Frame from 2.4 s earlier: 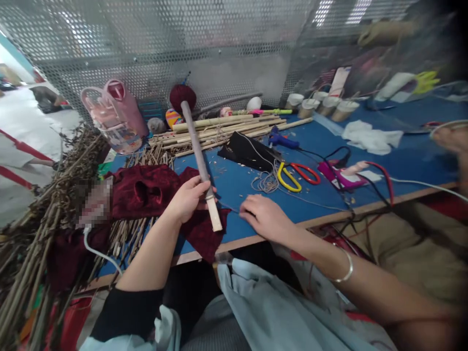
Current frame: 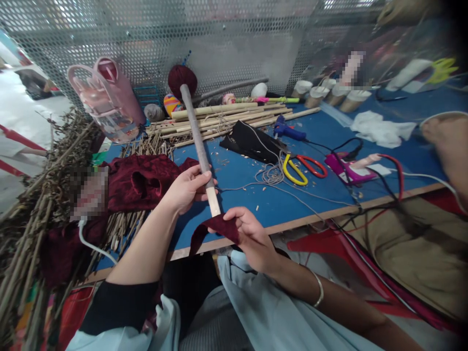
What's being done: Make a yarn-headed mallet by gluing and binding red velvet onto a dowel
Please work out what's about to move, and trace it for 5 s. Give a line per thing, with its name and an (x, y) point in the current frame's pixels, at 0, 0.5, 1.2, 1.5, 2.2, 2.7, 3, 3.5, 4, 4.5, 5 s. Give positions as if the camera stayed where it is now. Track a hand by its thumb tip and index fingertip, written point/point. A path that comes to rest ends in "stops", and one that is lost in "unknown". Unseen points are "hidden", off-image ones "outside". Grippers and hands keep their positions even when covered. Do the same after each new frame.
small red velvet scrap: (216, 229) (215, 224) (212, 216) (211, 214) (212, 206) (213, 203) (215, 202) (210, 203) (209, 204) (220, 203) (224, 224)
left hand: (215, 173)/(212, 169) (213, 171)/(213, 166) (213, 170)/(212, 166) (212, 168)/(210, 168) (214, 222)/(211, 226) (218, 211)/(219, 209) (217, 207)/(217, 209) (217, 210)/(220, 209) (219, 207)/(220, 205) (212, 196)/(228, 199) (214, 174)/(213, 194)
right hand: (235, 233)/(225, 221) (239, 239)/(230, 180) (217, 207)/(222, 243) (210, 210)/(217, 234) (214, 206)/(230, 234) (214, 209)/(231, 236) (216, 215)/(232, 229) (218, 207)/(221, 212) (215, 205)/(223, 211) (232, 183)/(232, 189) (246, 194)/(242, 202)

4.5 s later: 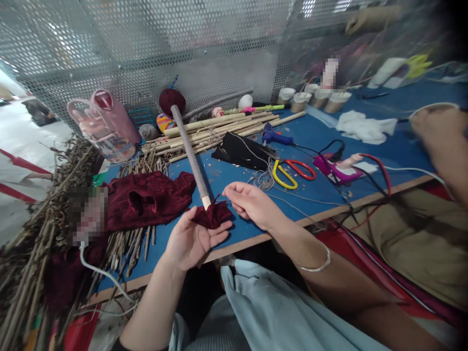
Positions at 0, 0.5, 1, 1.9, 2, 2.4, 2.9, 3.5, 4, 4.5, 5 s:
grey-wrapped dowel with maroon ball head: (189, 152) (186, 152) (212, 175) (209, 172) (210, 173) (204, 163) (196, 151) (198, 157) stops
small red velvet scrap: (211, 215) (216, 236) (222, 264) (204, 259) (203, 267) (229, 256) (224, 216) (229, 221) (231, 224) (229, 224) (225, 219)
blue hot glue gun: (275, 137) (275, 137) (275, 137) (275, 137) (275, 137) (275, 137) (275, 137) (275, 137) (275, 137) (270, 136) (279, 114)
left hand: (204, 209)/(220, 210) (204, 188)/(205, 207) (207, 239)/(231, 253) (207, 295)/(221, 307) (202, 280)/(220, 292) (235, 259)/(238, 267) (210, 208)/(196, 192) (224, 231)/(222, 209) (221, 239)/(229, 241) (222, 238)/(228, 237) (224, 242)/(235, 238)
right hand: (220, 196)/(222, 200) (234, 205)/(233, 212) (207, 202)/(206, 210) (197, 200)/(205, 209) (199, 201)/(206, 211) (205, 202)/(208, 205) (200, 180)/(209, 189) (244, 223)/(239, 216) (255, 216)/(246, 207) (282, 140)/(278, 133) (278, 130)/(277, 131)

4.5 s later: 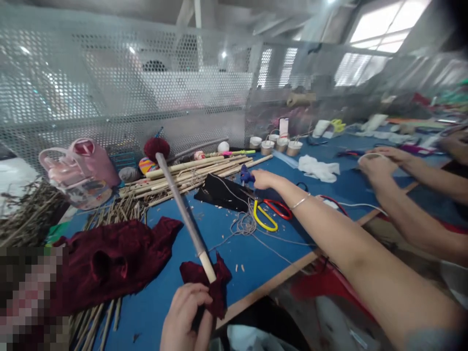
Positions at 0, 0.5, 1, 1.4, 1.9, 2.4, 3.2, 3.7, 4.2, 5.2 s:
blue hot glue gun: (247, 176) (249, 164) (239, 254) (238, 257) (234, 247) (241, 241) (245, 246) (238, 243) (208, 268) (243, 234)
left hand: (205, 303)/(212, 301) (207, 310)/(220, 303) (210, 314)/(220, 306) (208, 312)/(219, 303) (208, 311)/(215, 295) (213, 294)/(220, 277) (211, 305)/(224, 278) (192, 292)/(193, 272) (189, 293)/(194, 285) (184, 291)/(186, 272)
right hand: (258, 181)/(253, 173) (251, 177)/(251, 176) (251, 260)/(237, 252) (248, 263)/(244, 260) (244, 254)/(246, 253) (250, 247)/(244, 243) (254, 255)/(249, 252) (249, 251)/(243, 249) (229, 272)/(225, 262) (263, 230)/(247, 218)

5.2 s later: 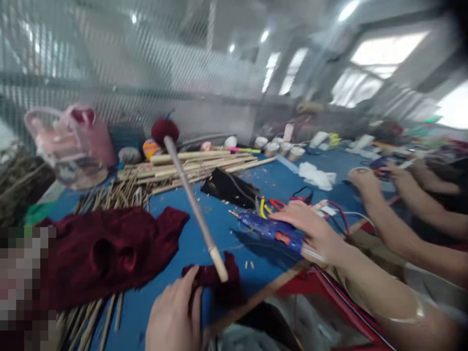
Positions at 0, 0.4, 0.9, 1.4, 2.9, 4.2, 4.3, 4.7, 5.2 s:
grey-wrapped dowel with maroon ball head: (192, 200) (192, 200) (192, 200) (192, 200) (192, 200) (194, 187) (199, 186) (215, 183) (214, 181)
small red velvet scrap: (217, 279) (216, 276) (216, 276) (213, 273) (212, 265) (212, 272) (217, 276) (206, 273) (193, 278)
blue hot glue gun: (272, 232) (258, 166) (261, 172) stops
right hand: (284, 229)/(270, 216) (264, 172)/(264, 162) (252, 260)/(239, 256) (236, 275)/(233, 275) (233, 276)/(225, 275) (184, 206)/(193, 209) (191, 200)/(200, 208) (201, 193)/(213, 203) (200, 196)/(209, 202)

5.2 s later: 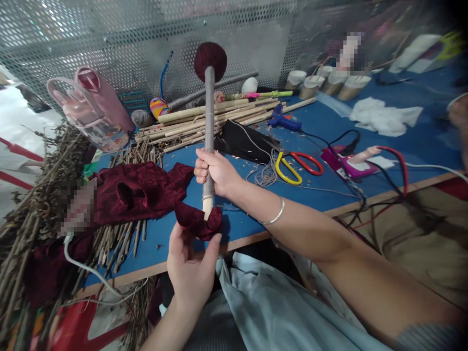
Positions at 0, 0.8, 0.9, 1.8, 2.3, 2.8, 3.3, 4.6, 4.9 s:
grey-wrapped dowel with maroon ball head: (209, 132) (204, 136) (204, 135) (206, 128) (207, 126) (211, 126) (201, 148) (196, 153) (194, 153)
small red velvet scrap: (199, 221) (198, 223) (198, 221) (199, 225) (205, 229) (201, 226) (187, 227) (186, 233) (182, 232)
left hand: (214, 235)/(188, 216) (200, 220)/(175, 205) (201, 220)/(174, 203) (176, 238)/(153, 227) (197, 239)/(207, 246) (207, 229)/(198, 223) (189, 229)/(187, 226) (199, 236)/(197, 225) (198, 237)/(199, 229)
right hand: (195, 149)/(205, 155) (189, 158)/(198, 162) (189, 159)/(199, 162) (191, 157)/(200, 162) (190, 154)/(200, 161) (190, 154)/(199, 161) (220, 211)/(212, 199) (206, 242)/(200, 210) (220, 195)/(220, 205)

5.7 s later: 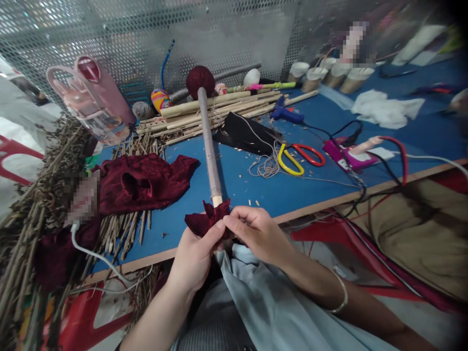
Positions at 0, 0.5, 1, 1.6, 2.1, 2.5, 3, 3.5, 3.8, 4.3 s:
small red velvet scrap: (208, 218) (219, 217) (217, 218) (208, 215) (207, 209) (204, 210) (203, 214) (215, 213) (224, 212) (220, 213)
left hand: (224, 219)/(228, 219) (222, 226)/(218, 218) (213, 235)/(223, 247) (203, 226)/(205, 221) (208, 234)/(210, 216) (205, 232)/(211, 217) (207, 226)/(191, 214) (209, 208)/(219, 214) (220, 208)/(228, 206) (221, 208)/(225, 208)
right hand: (223, 216)/(235, 232) (224, 211)/(232, 209) (217, 212)/(228, 207) (206, 216)/(221, 212) (210, 211)/(222, 212) (209, 204)/(220, 211) (202, 208)/(212, 208) (218, 200)/(229, 203) (229, 199)/(241, 205) (219, 207)/(222, 214)

